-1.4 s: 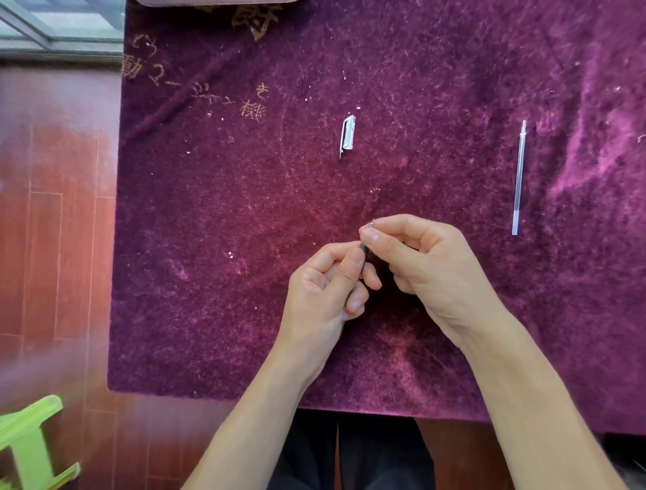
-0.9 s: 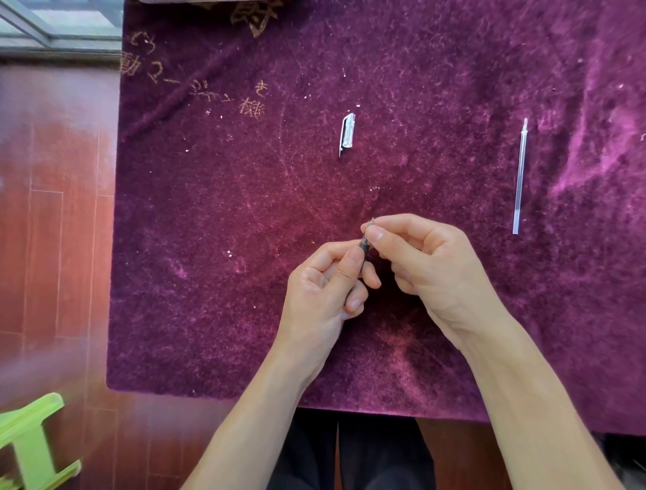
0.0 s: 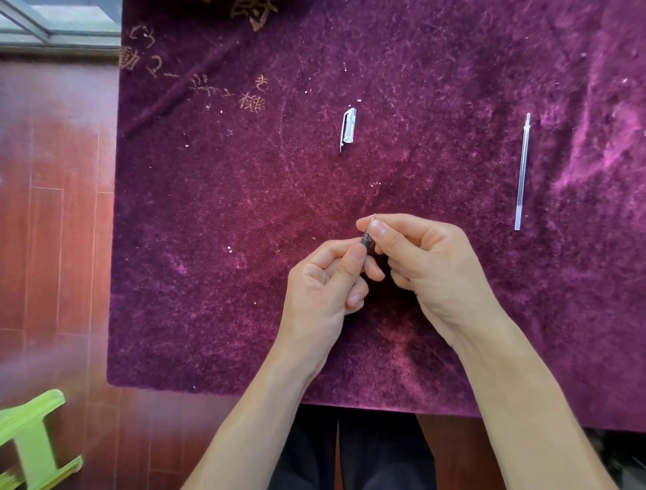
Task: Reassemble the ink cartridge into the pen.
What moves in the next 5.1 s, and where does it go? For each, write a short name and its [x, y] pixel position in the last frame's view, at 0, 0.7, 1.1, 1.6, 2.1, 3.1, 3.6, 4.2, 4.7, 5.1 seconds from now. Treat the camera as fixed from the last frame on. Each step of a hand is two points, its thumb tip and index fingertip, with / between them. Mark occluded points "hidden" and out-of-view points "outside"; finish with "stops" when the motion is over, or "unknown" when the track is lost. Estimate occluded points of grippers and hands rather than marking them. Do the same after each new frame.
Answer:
pen barrel with dark grip and metal tip: [357, 271] [351, 268] [348, 268] [347, 267] [352, 269] [354, 271] [358, 275] [357, 274] [385, 280] [377, 231]
clear pen cap with clip: [348, 127] [348, 127] [345, 128] [355, 130] [378, 185] [369, 219] [374, 224] [369, 226] [389, 223] [382, 169]
left hand: [357, 250]/[371, 250] [353, 244]/[364, 239] [349, 243]/[360, 238] [349, 243]/[363, 237] [356, 245]/[367, 240] [359, 248]/[361, 250] [361, 250]/[363, 255] [358, 252]/[361, 257] [387, 271]/[387, 253] [380, 223]/[377, 215]
right hand: [378, 227]/[362, 229] [370, 171]/[372, 185] [341, 106]/[357, 108] [349, 114]/[358, 105] [392, 182]/[385, 165] [382, 216]/[373, 198] [383, 223]/[378, 208] [381, 225]/[375, 213] [401, 219]/[392, 203] [476, 279]/[472, 291]

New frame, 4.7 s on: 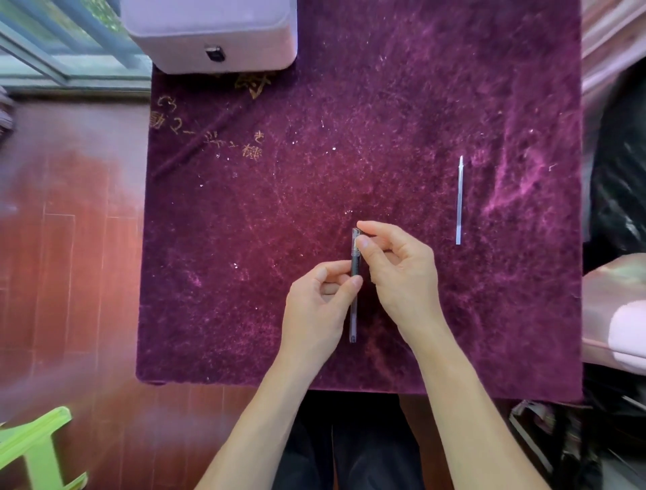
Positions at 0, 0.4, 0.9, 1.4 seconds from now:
pen barrel with dark grip and metal tip: [354, 286] [347, 249] [349, 200] [345, 195]
clear pen cap with clip: [355, 243] [347, 205] [351, 158] [348, 156]
left hand: [356, 279]/[356, 266] [349, 244]/[347, 238] [349, 194]/[344, 188] [345, 205]/[330, 198]
right hand: [365, 240]/[358, 228] [424, 284]/[419, 293] [447, 337]/[435, 345] [443, 339]/[432, 346]

